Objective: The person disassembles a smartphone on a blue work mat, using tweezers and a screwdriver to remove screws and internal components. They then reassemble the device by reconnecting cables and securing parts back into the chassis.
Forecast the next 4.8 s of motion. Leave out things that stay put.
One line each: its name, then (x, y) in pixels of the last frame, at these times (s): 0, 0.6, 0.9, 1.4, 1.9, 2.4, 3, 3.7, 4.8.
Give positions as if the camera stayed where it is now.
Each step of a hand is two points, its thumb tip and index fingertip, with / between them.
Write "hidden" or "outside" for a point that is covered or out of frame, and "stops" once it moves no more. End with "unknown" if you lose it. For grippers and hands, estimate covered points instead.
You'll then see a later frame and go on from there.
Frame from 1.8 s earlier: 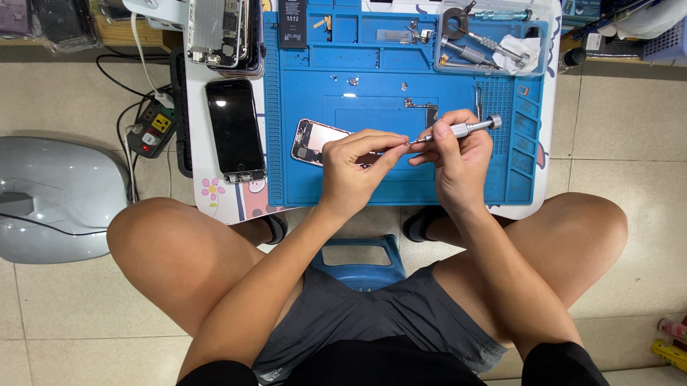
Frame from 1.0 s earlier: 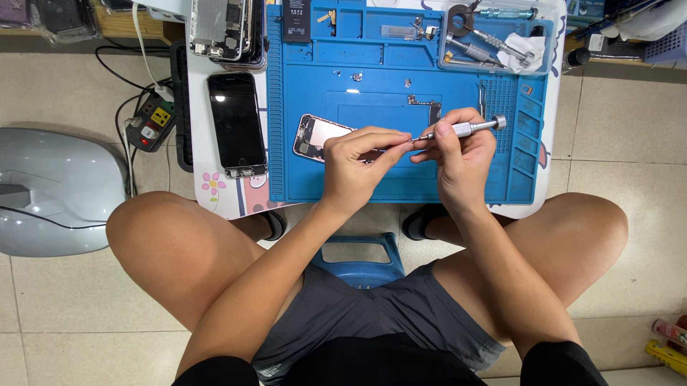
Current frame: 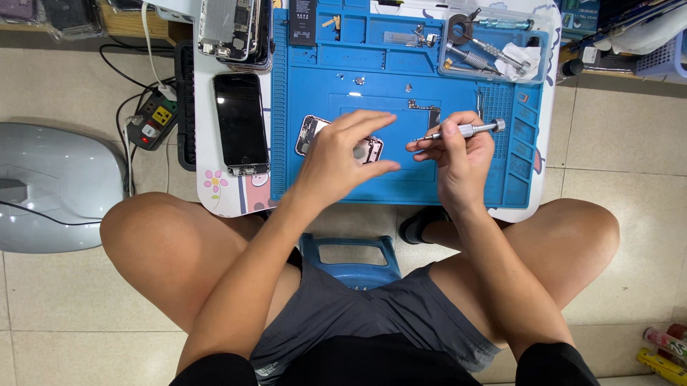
rose gold phone chassis: (335, 142) (336, 151) (340, 152) (342, 150) (340, 147) (360, 116) (371, 115) stops
silver precision screwdriver: (463, 131) (424, 126) (415, 130) (405, 136) (405, 135) (412, 133) (416, 135) (410, 137) (408, 137)
left hand: (390, 166)/(392, 118) (320, 170)/(331, 121) (321, 170)/(334, 129) (324, 170)/(313, 119) (322, 151)/(314, 120) (353, 129)/(344, 88) (359, 150)/(359, 108) (364, 149)/(362, 116) (363, 150)/(362, 117)
right hand: (451, 122)/(445, 126) (424, 118)/(409, 120) (416, 122)/(402, 126) (398, 130)/(387, 134) (402, 127)/(392, 132) (409, 124)/(401, 130) (407, 127)/(398, 132) (405, 132)/(393, 137) (401, 131)/(394, 138)

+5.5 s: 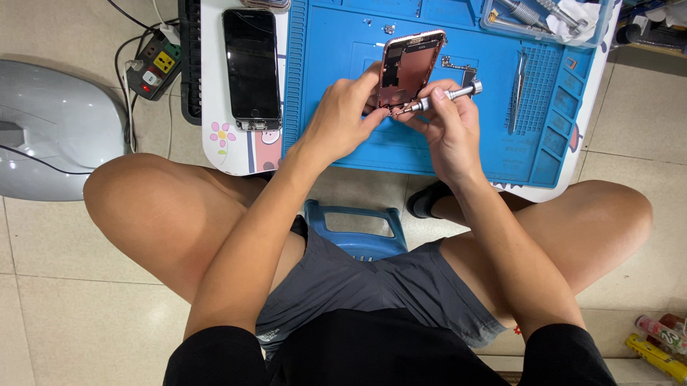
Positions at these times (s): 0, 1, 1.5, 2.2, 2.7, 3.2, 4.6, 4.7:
silver precision screwdriver: (441, 98) (441, 97) (448, 96) (429, 105) stops
right hand: (433, 89)/(424, 98) (436, 89)/(425, 97) (439, 90)/(430, 97) (405, 104)/(411, 102) (403, 106)/(409, 101) stops

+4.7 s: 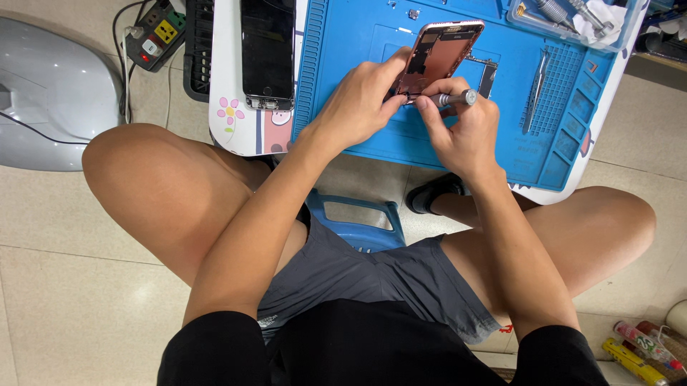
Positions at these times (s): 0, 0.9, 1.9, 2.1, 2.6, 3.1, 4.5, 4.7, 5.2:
rose gold phone chassis: (439, 60) (436, 60) (406, 33) (411, 32) (412, 32) (412, 37) (413, 40) (413, 40) (422, 45)
silver precision screwdriver: (448, 99) (467, 95) (536, 103) (531, 99) (530, 97) (525, 96) (592, 106) stops
metal tweezers: (536, 90) (536, 90) (536, 90) (536, 90) (551, 77) (549, 83) (539, 93) (539, 93) (542, 82)
left hand: (406, 100)/(417, 60) (406, 98)/(415, 60) (407, 93)/(394, 28) (410, 94)/(400, 27) (412, 95)/(402, 27) (412, 100)/(401, 32) (415, 98)/(408, 38) stops
right hand: (422, 96)/(427, 94) (442, 90)/(444, 94) (527, 98)/(542, 87) (524, 91)/(534, 84) (524, 88)/(534, 86) (514, 92)/(539, 79) (580, 103)/(591, 97) (582, 105)/(596, 95) (539, 84)/(551, 86)

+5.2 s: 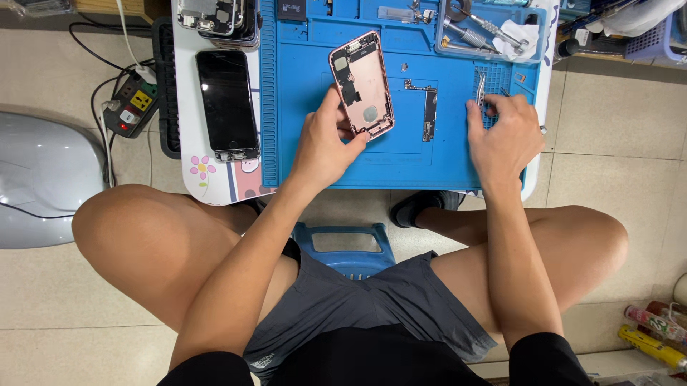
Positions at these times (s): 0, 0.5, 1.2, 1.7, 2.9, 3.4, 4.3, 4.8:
rose gold phone chassis: (362, 87) (363, 96) (364, 94) (365, 93) (379, 112) stops
metal tweezers: (481, 99) (442, 132) (429, 151) (426, 153) (421, 158) stops
left hand: (368, 135)/(353, 84) (373, 148)/(360, 97) (370, 148)/(361, 104) (373, 145)/(362, 98) (371, 146)/(380, 106) (372, 162)/(379, 109) (371, 159)/(383, 115) (370, 154)/(384, 117)
right hand: (476, 101)/(486, 102) (453, 136)/(444, 135) (408, 145)/(404, 142) (404, 148)/(402, 144) (396, 158)/(394, 156) stops

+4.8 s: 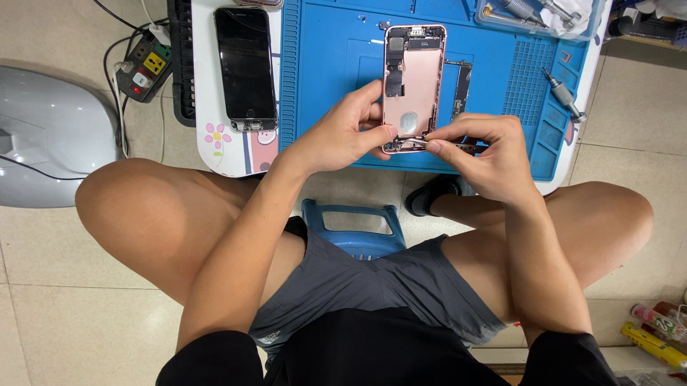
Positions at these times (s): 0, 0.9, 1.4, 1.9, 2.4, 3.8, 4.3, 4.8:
metal tweezers: (451, 144) (446, 145) (433, 131) (432, 121) (426, 129) (421, 128) stops
left hand: (398, 132)/(415, 92) (394, 125)/(413, 83) (385, 107)/(399, 96) (381, 101)/(392, 91) (380, 104)/(389, 87) (376, 112)/(390, 72) (377, 115)/(395, 80) (378, 114)/(394, 87)
right hand: (428, 142)/(426, 140) (425, 142)/(423, 142) (415, 125)/(418, 124) (409, 115)/(411, 115) (405, 121)/(408, 123) stops

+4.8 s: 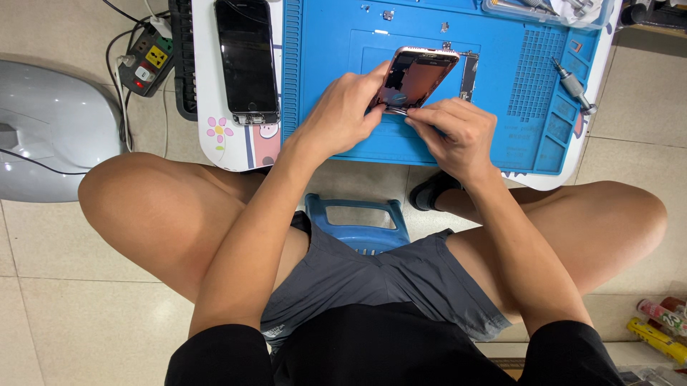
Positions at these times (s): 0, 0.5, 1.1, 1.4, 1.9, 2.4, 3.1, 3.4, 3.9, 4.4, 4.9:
rose gold phone chassis: (415, 79) (414, 81) (415, 83) (416, 83) (412, 85) (409, 72) (417, 93) (418, 117) (419, 124) (420, 129) (419, 132)
silver precision screwdriver: (573, 87) (573, 87) (573, 87) (573, 87) (573, 87) (576, 85) (587, 67) (507, 74) (474, 74) (465, 79) (463, 81)
metal tweezers: (425, 120) (424, 120) (435, 123) (488, 113) (517, 117) stops
left hand: (382, 105)/(399, 77) (382, 107)/(398, 77) (381, 107)/(395, 82) (381, 109)/(392, 85) (381, 108)/(399, 73) (382, 101)/(401, 63) (382, 103)/(388, 107) (395, 112)/(408, 108) (396, 119)/(411, 101) stops
right hand: (408, 112)/(410, 115) (408, 112)/(409, 116) (420, 114)/(424, 114) (484, 111)/(482, 106) (519, 104)/(523, 102) (574, 100)/(585, 86) (584, 86)/(589, 72) (515, 82)/(515, 67) (506, 69)/(487, 70) (490, 75)/(479, 72) (488, 75)/(478, 72)

